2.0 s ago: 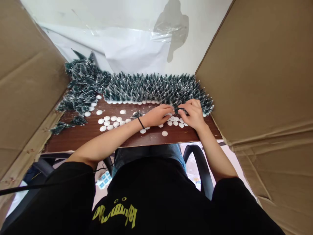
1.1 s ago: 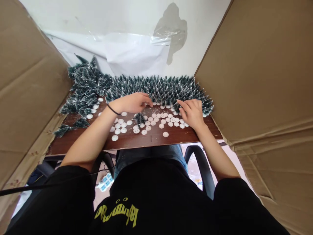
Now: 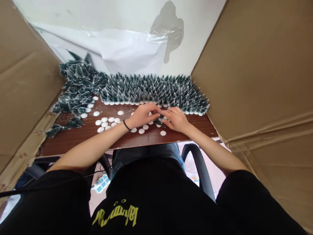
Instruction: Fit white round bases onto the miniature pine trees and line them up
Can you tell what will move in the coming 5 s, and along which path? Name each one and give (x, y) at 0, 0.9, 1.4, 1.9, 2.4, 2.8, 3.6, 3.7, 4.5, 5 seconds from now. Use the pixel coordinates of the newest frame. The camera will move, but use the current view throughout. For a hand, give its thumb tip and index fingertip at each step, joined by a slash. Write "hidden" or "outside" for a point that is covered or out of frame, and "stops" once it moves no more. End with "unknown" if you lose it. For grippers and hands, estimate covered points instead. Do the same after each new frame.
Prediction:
miniature snowy pine tree: (159, 121) (153, 126) stops
left hand: (159, 115)/(160, 113) (162, 120)/(166, 116) (160, 115)/(158, 118) (159, 115)/(160, 114) (159, 117)/(163, 114) (160, 117)/(163, 116) (161, 118)/(162, 119) (161, 118)/(162, 119) (161, 119)/(162, 121) (161, 133)/(165, 127)
right hand: (161, 120)/(159, 114) (189, 104)/(185, 91) (161, 109)/(158, 100) (188, 100)/(181, 98) (189, 102)/(185, 104) (183, 104)/(180, 107) (182, 105)/(180, 108) (182, 105)/(180, 108) (180, 106)/(178, 109) (176, 108)/(173, 104)

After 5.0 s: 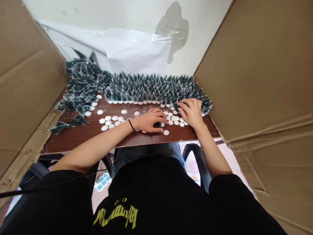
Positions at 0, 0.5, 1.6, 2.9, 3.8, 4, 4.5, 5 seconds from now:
miniature snowy pine tree: (157, 125) (158, 122) (160, 104) (161, 108) stops
left hand: (164, 132)/(167, 126) (163, 129)/(165, 123) (156, 105)/(157, 103) (159, 115)/(161, 112) stops
right hand: (179, 108)/(177, 104) (180, 107)/(177, 103) (168, 101)/(164, 102) (167, 104)/(163, 103) stops

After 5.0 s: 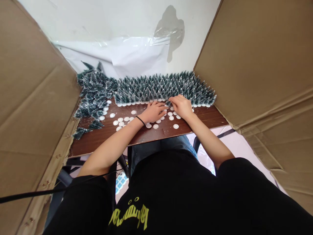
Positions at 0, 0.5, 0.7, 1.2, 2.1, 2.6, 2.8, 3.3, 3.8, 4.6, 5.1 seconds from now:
miniature snowy pine tree: (168, 103) (167, 105) (167, 103) (165, 103) (165, 102) (165, 102) (165, 102) (164, 103) (165, 102) (166, 101) (162, 104)
left hand: (166, 112)/(168, 109) (166, 112)/(168, 110) (166, 110)/(167, 109) (164, 109)/(165, 106) (165, 109)/(165, 105) (164, 109)/(164, 105) (165, 110)/(165, 106) (154, 108)/(158, 105) (161, 104)/(163, 104) (160, 103)/(163, 105) (156, 106)/(158, 109)
right hand: (172, 100)/(168, 101) (170, 102)/(165, 102) (174, 101)/(166, 98) (171, 107)/(166, 107) (170, 108)/(166, 106) (171, 108)/(169, 108) (172, 108)/(169, 108) (170, 108)/(166, 108) (167, 106)/(160, 101) (169, 102)/(165, 99) (167, 104)/(162, 103)

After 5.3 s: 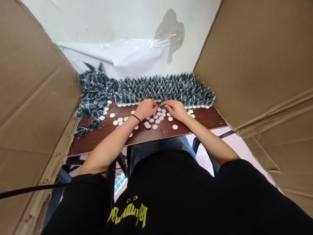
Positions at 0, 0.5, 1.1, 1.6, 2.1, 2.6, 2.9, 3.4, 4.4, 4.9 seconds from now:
miniature snowy pine tree: (161, 105) (161, 106) (159, 106) (160, 106) (171, 101) (172, 99) (171, 99) (172, 99) (170, 99) hidden
white round base: hidden hidden hidden (157, 105) (167, 103) hidden hidden hidden hidden hidden
left hand: (155, 107)/(157, 110) (156, 107)/(158, 110) (155, 107)/(156, 110) (155, 106)/(155, 110) (162, 107)/(166, 106) (170, 110)/(169, 113) (171, 111)/(171, 110) (174, 113)/(173, 108) (174, 113)/(173, 108) (160, 106)/(161, 105)
right hand: (165, 105)/(161, 104) (165, 105)/(161, 104) (162, 104)/(158, 104) (163, 106)/(160, 106) (173, 100)/(169, 101) (176, 99)/(175, 104) (176, 99)/(175, 104) (178, 99)/(176, 105) (177, 99)/(172, 100) (181, 100)/(175, 99)

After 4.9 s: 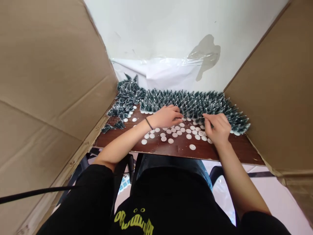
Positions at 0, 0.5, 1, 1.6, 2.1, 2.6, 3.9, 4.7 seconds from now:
bunch of miniature pine trees: (119, 111) (119, 115) (114, 108) (111, 97) (142, 104) (161, 120) (164, 121) (165, 125)
left hand: (181, 121)/(182, 119) (119, 113)/(120, 103) (117, 106)/(117, 104) (114, 99)/(113, 92) (140, 108)/(141, 101) (158, 118)/(160, 112) (159, 124)/(164, 115) (165, 126)/(167, 121)
right hand: (205, 120)/(199, 117) (201, 122)/(194, 120) (199, 122)/(193, 121) (197, 122)/(191, 122) (144, 115)/(151, 101) (166, 125)/(163, 120) (172, 128)/(171, 125) (165, 130)/(162, 118)

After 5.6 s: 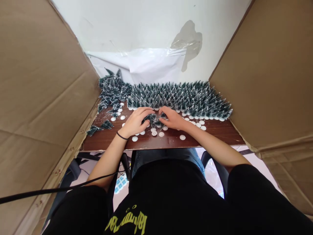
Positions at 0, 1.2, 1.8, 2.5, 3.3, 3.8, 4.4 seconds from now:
bunch of miniature pine trees: (154, 121) (140, 121) stops
miniature snowy pine tree: hidden (179, 104) (173, 113) (174, 114) (171, 114) stops
left hand: (149, 120)/(154, 114) (174, 119)/(173, 119) (173, 123)/(173, 120) (173, 122)/(173, 121) (172, 121)/(170, 122) (170, 118)/(167, 118) (172, 118)/(169, 116)
right hand: (160, 119)/(158, 117) (179, 102)/(180, 100) (175, 111)/(171, 110) (176, 111)/(172, 111) (172, 112)/(170, 111) (172, 110)/(172, 111) (172, 114)/(174, 116)

